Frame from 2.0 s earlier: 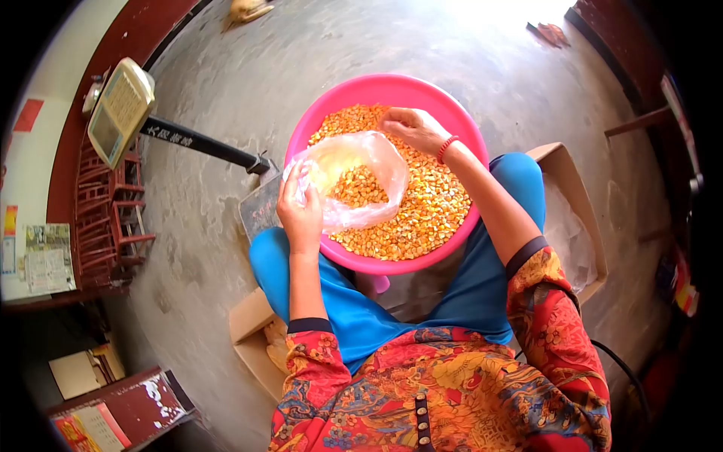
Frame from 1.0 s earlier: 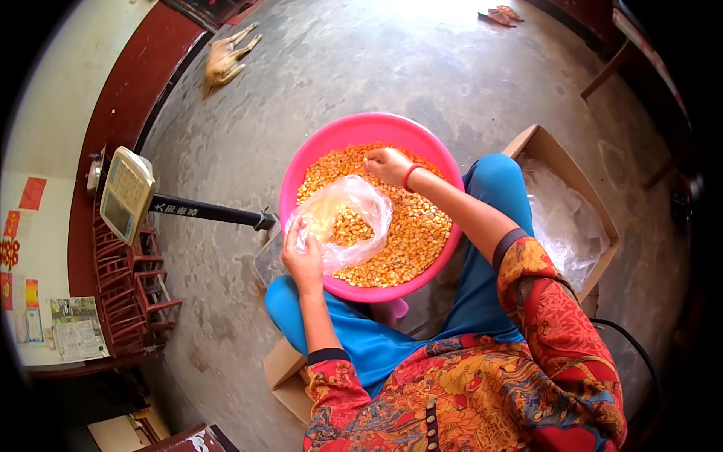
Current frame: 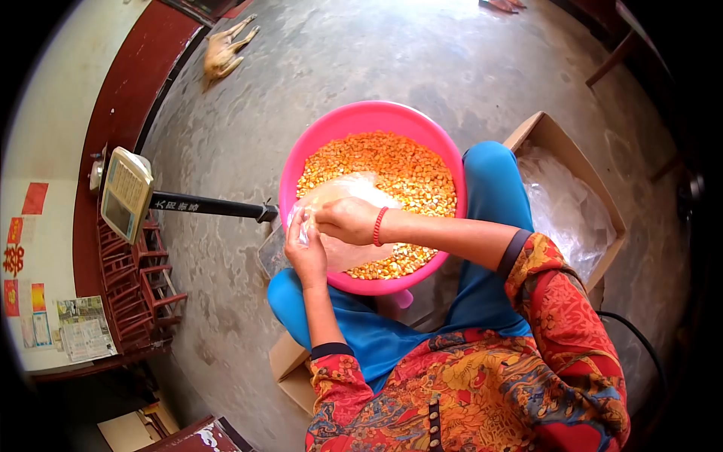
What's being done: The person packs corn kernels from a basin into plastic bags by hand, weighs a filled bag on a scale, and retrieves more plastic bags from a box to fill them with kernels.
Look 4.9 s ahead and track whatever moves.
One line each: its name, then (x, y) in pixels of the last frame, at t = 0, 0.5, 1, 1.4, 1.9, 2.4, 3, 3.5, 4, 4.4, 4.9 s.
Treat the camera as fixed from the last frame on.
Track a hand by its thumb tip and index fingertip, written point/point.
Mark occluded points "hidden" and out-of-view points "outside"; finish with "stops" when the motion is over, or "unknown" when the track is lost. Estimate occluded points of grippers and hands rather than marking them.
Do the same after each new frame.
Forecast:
clear plastic bag of corn kernels: (342, 228) (347, 213) (347, 214) (347, 214) (349, 216) (350, 215) (347, 211) (347, 211) (348, 211) (348, 219) (349, 211)
right hand: (321, 228)/(324, 226) (387, 171)/(386, 171) (389, 181)/(391, 176) (377, 143)/(377, 151) (329, 225)/(322, 222) (377, 177)/(385, 174) (394, 147)/(392, 145) (378, 182)/(380, 176) (348, 115)/(343, 126) (327, 204)/(323, 201) (376, 189)/(378, 176)

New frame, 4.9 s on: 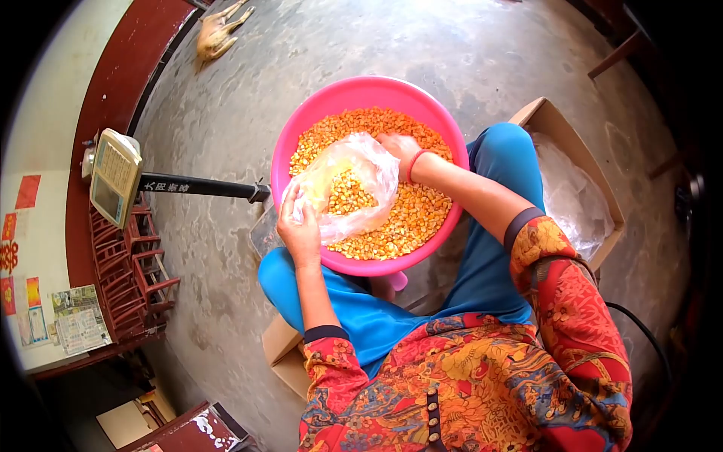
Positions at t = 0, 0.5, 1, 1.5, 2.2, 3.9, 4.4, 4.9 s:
right hand: (372, 166)/(375, 153) (363, 134)/(359, 143) (355, 88)/(354, 107) (321, 152)/(317, 148) (364, 168)/(367, 165) (372, 175)/(377, 168) (367, 121)/(365, 131) (309, 172)/(313, 178)

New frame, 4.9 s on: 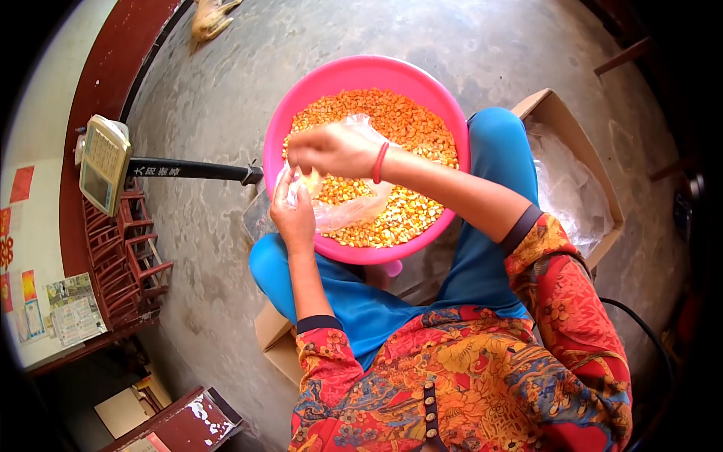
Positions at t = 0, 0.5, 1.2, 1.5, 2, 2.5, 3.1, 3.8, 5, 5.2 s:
right hand: (302, 156)/(306, 162) (369, 115)/(368, 110) (365, 121)/(368, 132) (348, 82)/(351, 96) (315, 145)/(313, 142) (373, 150)/(374, 141) (358, 80)/(354, 92) (343, 104)/(344, 103) (306, 97)/(304, 113) (312, 179)/(317, 176)

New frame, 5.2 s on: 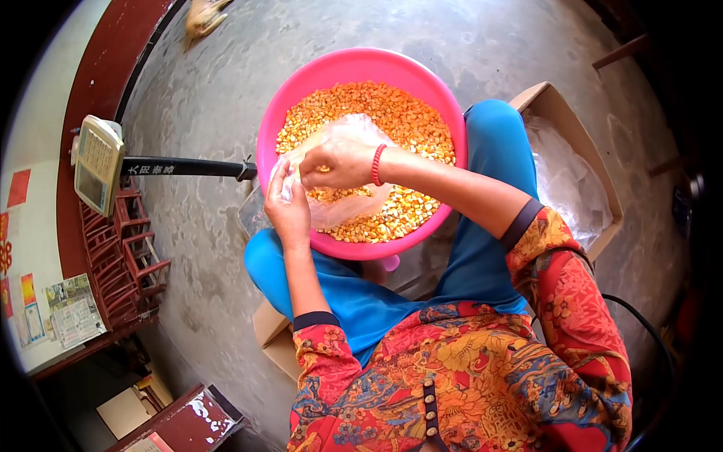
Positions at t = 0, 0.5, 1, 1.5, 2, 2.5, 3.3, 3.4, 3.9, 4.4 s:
right hand: (305, 174)/(310, 171) (365, 119)/(367, 113) (359, 115)/(355, 120) (304, 99)/(300, 114) (345, 96)/(344, 96) (365, 135)/(367, 131) (307, 174)/(310, 174) (311, 169)/(312, 167) (368, 135)/(369, 130) (358, 99)/(356, 111)

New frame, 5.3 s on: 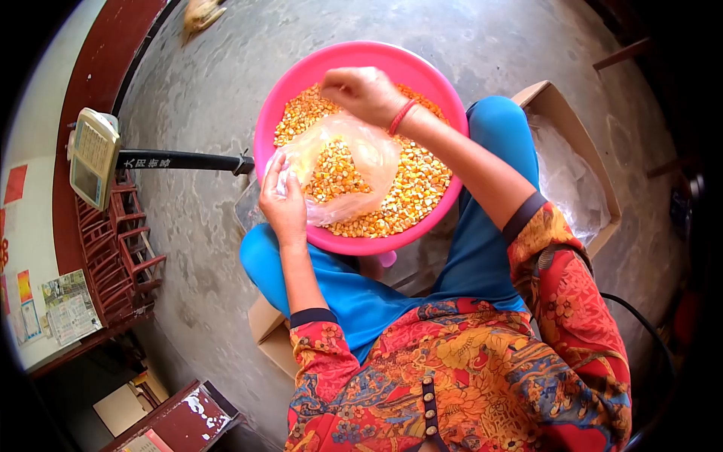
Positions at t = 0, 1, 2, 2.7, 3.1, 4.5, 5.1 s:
clear plastic bag of corn kernels: (337, 168) (339, 167) (311, 159) (314, 151) (316, 151) stops
left hand: (289, 173)/(283, 156) (290, 175)/(283, 155) (260, 180)/(247, 160) (274, 177)/(254, 157) (276, 177)/(256, 156) stops
right hand: (329, 97)/(330, 94) (347, 68)/(341, 80) (328, 112)/(320, 115) (373, 128)/(377, 127) (365, 107)/(365, 114) (380, 139)/(385, 137) (339, 63)/(337, 78)

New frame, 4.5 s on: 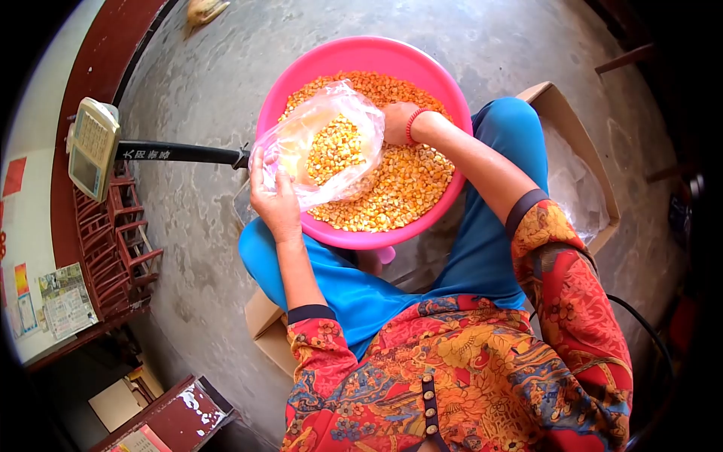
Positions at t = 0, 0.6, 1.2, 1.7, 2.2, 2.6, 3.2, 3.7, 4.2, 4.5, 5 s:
clear plastic bag of corn kernels: (321, 146) (324, 143) (324, 148) (308, 172) (319, 164) (332, 163) (331, 155) (336, 153) (333, 154) (334, 152) (335, 161)
left hand: (281, 169)/(262, 148) (282, 166)/(263, 145) (279, 166)/(262, 144) (243, 175)/(223, 158) (267, 169)/(245, 151) (300, 171)/(264, 136) (298, 168)/(267, 136) (300, 167)/(275, 137) (293, 169)/(271, 141) (294, 168)/(272, 140) (302, 167)/(278, 138)
right hand: (383, 133)/(387, 132) (345, 56)/(343, 71) (352, 113)/(339, 94) (335, 139)/(324, 142) (370, 130)/(373, 125) (358, 78)/(355, 90) (333, 139)/(317, 127) (344, 69)/(330, 77) (364, 128)/(362, 122) (370, 133)/(368, 129) (303, 74)/(302, 91)

